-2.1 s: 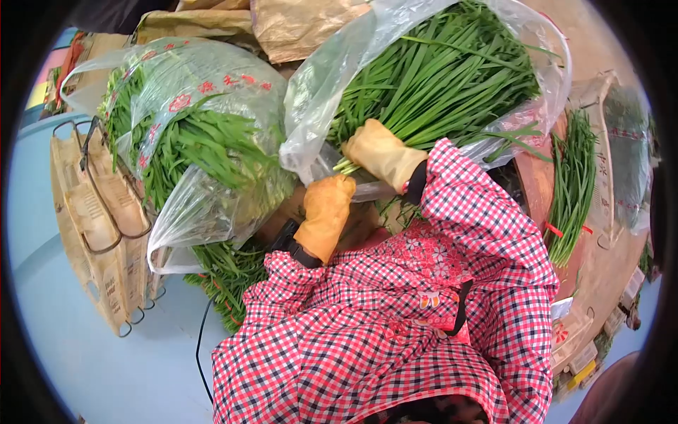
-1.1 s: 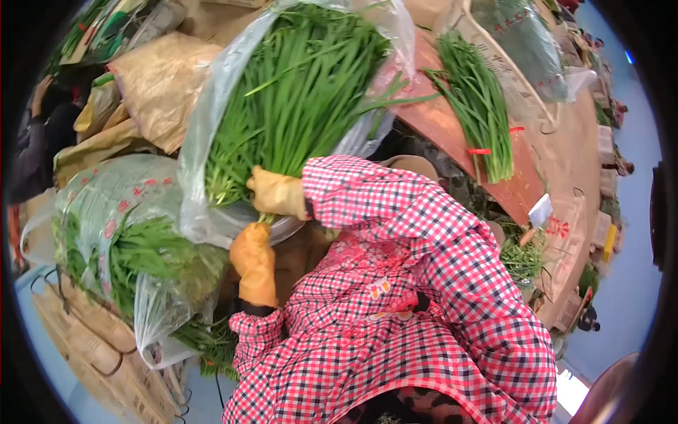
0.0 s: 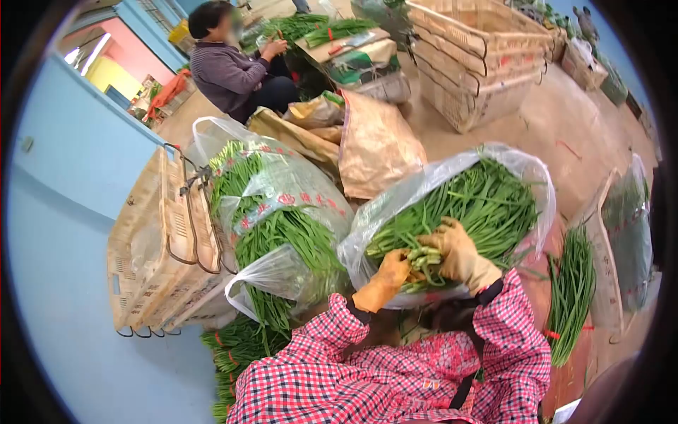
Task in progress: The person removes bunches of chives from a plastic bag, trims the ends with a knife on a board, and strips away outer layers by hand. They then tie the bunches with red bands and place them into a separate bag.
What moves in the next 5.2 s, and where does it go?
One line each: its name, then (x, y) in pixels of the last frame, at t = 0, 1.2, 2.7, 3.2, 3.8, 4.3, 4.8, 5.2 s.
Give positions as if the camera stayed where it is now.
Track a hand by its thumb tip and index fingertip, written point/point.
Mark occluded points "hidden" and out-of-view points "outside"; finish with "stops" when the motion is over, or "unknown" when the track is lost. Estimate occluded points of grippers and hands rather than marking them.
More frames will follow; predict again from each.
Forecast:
bunch of green chives: (456, 231) (455, 229) (516, 398) (491, 402) (575, 384) hidden (590, 405) (590, 404)
left hand: (415, 253)/(422, 255) (436, 279)/(427, 243) (470, 407)/(510, 399) (498, 388)/(518, 388) (566, 399)/(573, 392) (589, 401)/(594, 396) (588, 401)/(591, 400) unknown
right hand: (423, 270)/(417, 240) (439, 247)/(428, 218) outside outside outside unknown

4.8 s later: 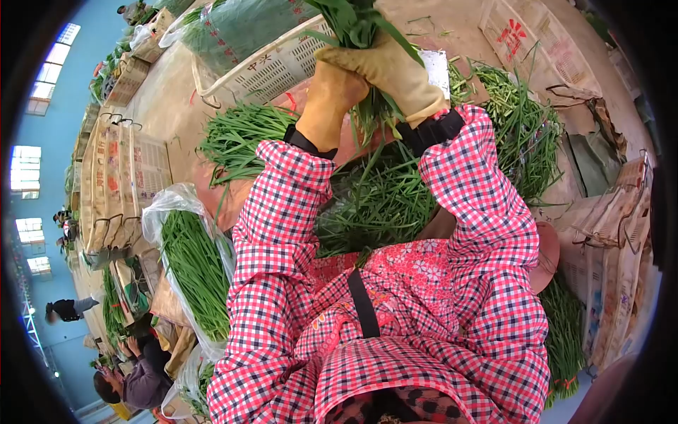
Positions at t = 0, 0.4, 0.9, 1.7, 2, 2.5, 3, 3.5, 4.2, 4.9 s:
bunch of green chives: (366, 58) (366, 57) (387, 32) (363, 195) (350, 167) (370, 146) (365, 150) (354, 152) (364, 132) (362, 136)
cleaver with wooden handle: (435, 74) (435, 74) (435, 74) (435, 74) (435, 74) (435, 74) (435, 74) (435, 74) (434, 83) (405, 101)
left hand: (370, 61)/(371, 54) (378, 71)/(379, 37) (331, 125)/(354, 124) (373, 215)/(391, 195) (368, 178)/(371, 155) (363, 158)/(356, 131) (370, 168)/(350, 141) (389, 152)/(357, 109) (381, 144)/(350, 112) (378, 146)/(360, 125)
right hand: (323, 61)/(332, 26) (345, 52)/(351, 31) (372, 45)/(362, 16) (358, 273)/(333, 267) (455, 147)/(452, 130) (426, 122)/(379, 82) (403, 111)/(382, 102) (407, 111)/(381, 101) (443, 105)/(444, 105) (435, 136)/(438, 124)

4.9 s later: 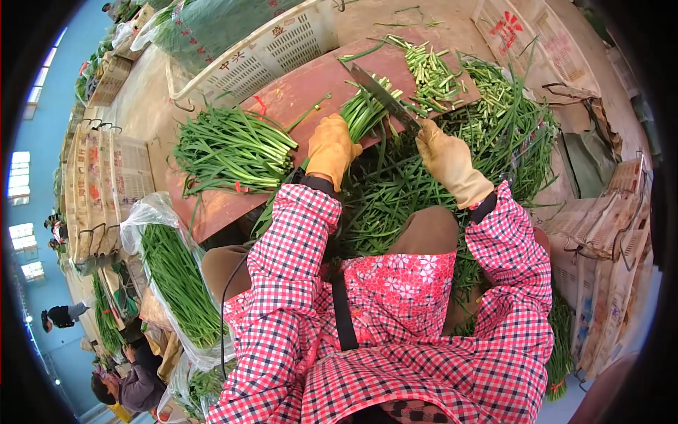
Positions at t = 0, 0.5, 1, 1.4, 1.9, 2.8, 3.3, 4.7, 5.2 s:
bunch of green chives: (339, 138) (340, 139) (339, 142) (336, 146) (336, 154) (270, 268) (304, 273) (320, 47) (353, 64)
cleaver with wooden handle: (386, 100) (386, 97) (381, 96) (364, 87) (420, 79) (402, 96) stops
left hand: (356, 149)/(337, 126) (359, 152)/(340, 128) (356, 152)/(340, 130) (358, 155)/(342, 130) (359, 153)/(344, 133) (338, 311)/(341, 303) (372, 345)/(387, 335) (341, 92)/(317, 52) (298, 126)/(249, 58)
right hand: (419, 139)/(423, 125) (425, 132)/(429, 122) (423, 129)/(426, 121) (398, 116)/(405, 111) (441, 117)/(440, 100) (313, 246)/(290, 271) (301, 298)/(286, 281) (279, 31)/(301, 15) (322, 29)/(348, 21)

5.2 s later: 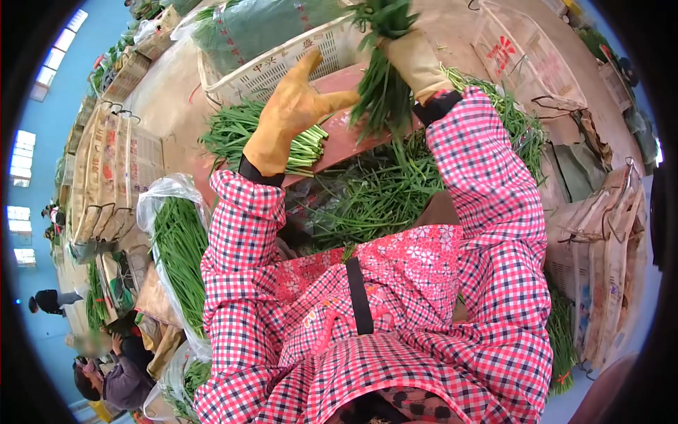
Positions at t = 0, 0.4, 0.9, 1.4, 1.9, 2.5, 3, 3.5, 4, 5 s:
bunch of green chives: (388, 64) (375, 79) (224, 145) (240, 185) (232, 211) (227, 229) (226, 225) (224, 219) (233, 231) (222, 255)
left hand: (352, 98)/(313, 45) (386, 106)/(323, 44) (173, 108)/(181, 98) (156, 187)/(170, 172) (158, 206)/(167, 193) (158, 228)/(159, 217) (165, 221)/(168, 209) (157, 224)/(163, 212) (165, 242)/(166, 232) (161, 269)/(158, 254)
right hand: (370, 34)/(386, 32) (336, 43)/(339, 34) (412, 148)/(418, 101) (341, 230)/(339, 214) (357, 236)/(367, 175) (348, 266)/(345, 221) (294, 274)/(282, 248) (398, 204)/(399, 191) (296, 233)/(297, 217) (307, 254)/(299, 238)

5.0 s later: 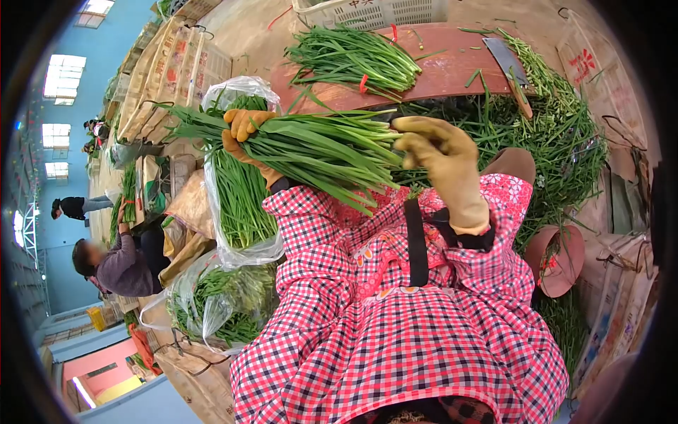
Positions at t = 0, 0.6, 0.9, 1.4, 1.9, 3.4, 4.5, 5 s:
left hand: (220, 135)/(224, 121) (226, 137)/(229, 123) (223, 134)/(229, 117) (225, 145)/(227, 125) (221, 143)/(222, 125) (233, 136)/(235, 111) (238, 135)/(245, 128) (249, 135)/(251, 129)
right hand: (407, 142)/(401, 126) (393, 170)/(376, 151) (493, 165)/(494, 157) (371, 177)/(374, 160) (420, 179)/(419, 165) (383, 160)/(382, 140) (376, 194)/(357, 165) (423, 154)/(421, 146)

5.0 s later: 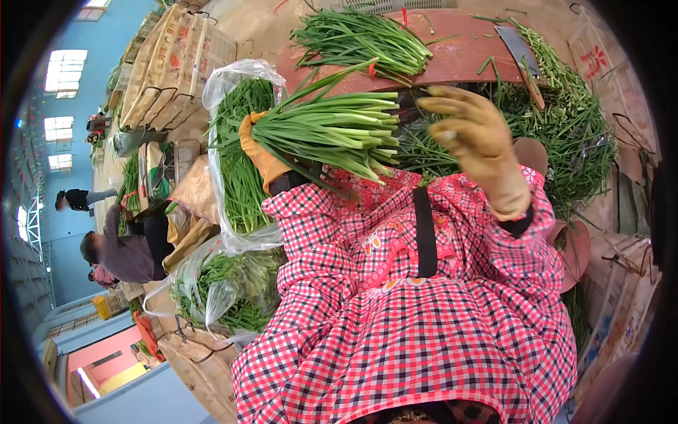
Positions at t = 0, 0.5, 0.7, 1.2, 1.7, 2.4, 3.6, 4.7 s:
bunch of green chives: (307, 129) (316, 119) (316, 116) (317, 83) (323, 92) (317, 102) (324, 114) (315, 137)
left hand: (251, 120)/(254, 114) (255, 120)/(262, 114) (275, 117)/(260, 109) (270, 86)/(252, 79) (277, 96)/(255, 92) (270, 106)/(258, 99) (265, 108)/(277, 97) (238, 120)/(244, 94)
right hand: (437, 141)/(435, 132) (377, 156)/(367, 132) (390, 142)/(386, 129) (363, 171)/(362, 131) (388, 159)/(391, 159) (400, 117)/(396, 104) (432, 135)/(433, 125) (409, 126)/(406, 113)

